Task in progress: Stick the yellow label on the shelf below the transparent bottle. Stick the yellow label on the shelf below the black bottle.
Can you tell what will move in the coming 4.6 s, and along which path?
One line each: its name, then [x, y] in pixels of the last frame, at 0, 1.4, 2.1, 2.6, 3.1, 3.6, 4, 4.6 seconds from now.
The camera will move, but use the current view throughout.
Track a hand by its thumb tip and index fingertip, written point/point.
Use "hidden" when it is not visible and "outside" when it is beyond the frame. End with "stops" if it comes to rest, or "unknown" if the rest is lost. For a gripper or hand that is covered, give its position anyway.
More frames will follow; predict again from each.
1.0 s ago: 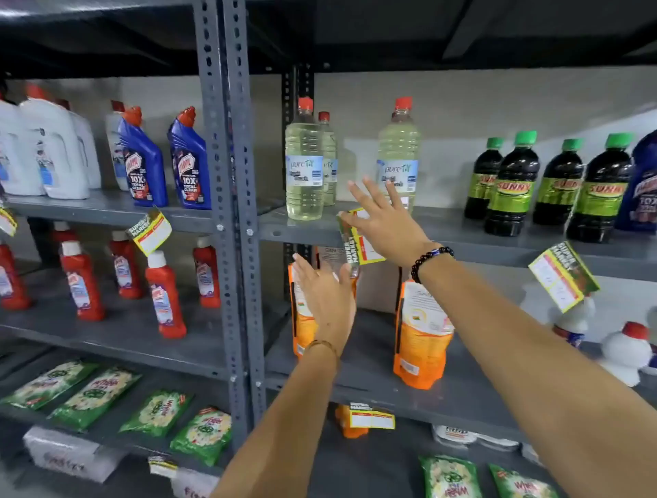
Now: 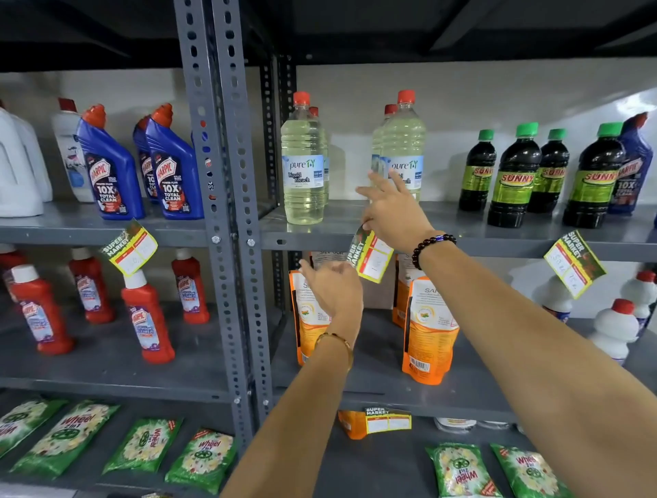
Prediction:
yellow supermarket price label: [371, 256] [348, 254] stops
yellow supermarket price label: [574, 264] [574, 264] [574, 264] [574, 264] [574, 265] [577, 266] [594, 281] [598, 264]
left hand: [343, 262]/[348, 266] [327, 232]/[322, 231] [346, 236]/[332, 227] [505, 247]/[489, 222] [572, 241]/[565, 223] [585, 233]/[570, 239] [577, 259]/[573, 266] [575, 235]/[566, 243]
right hand: [365, 222]/[363, 223] [369, 237]/[376, 233] [358, 230]/[369, 235] [549, 245]/[556, 226] [605, 274]/[595, 266] [601, 266]/[598, 268] [624, 264]/[621, 269] [623, 241]/[626, 246]

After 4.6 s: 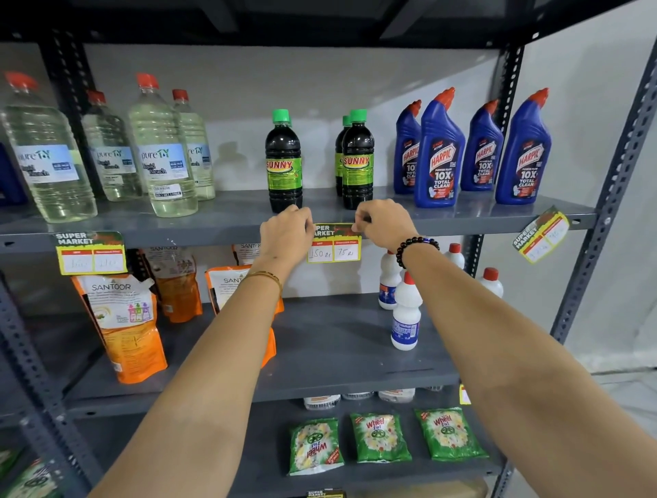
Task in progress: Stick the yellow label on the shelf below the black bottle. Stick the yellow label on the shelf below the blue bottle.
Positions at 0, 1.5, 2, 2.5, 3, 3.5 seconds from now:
yellow supermarket price label: [541, 235] [544, 241] [532, 240] [537, 242] [501, 252] [505, 235]
left hand: [310, 219]/[306, 226] [512, 246]/[497, 236] [520, 238]/[505, 240] [525, 232]/[516, 237] [483, 240]/[483, 243] [496, 216]/[484, 216]
right hand: [355, 222]/[360, 225] [569, 224]/[557, 203] [550, 220]/[540, 206] [555, 220]/[551, 210] [525, 237]/[519, 239] [526, 217]/[526, 216]

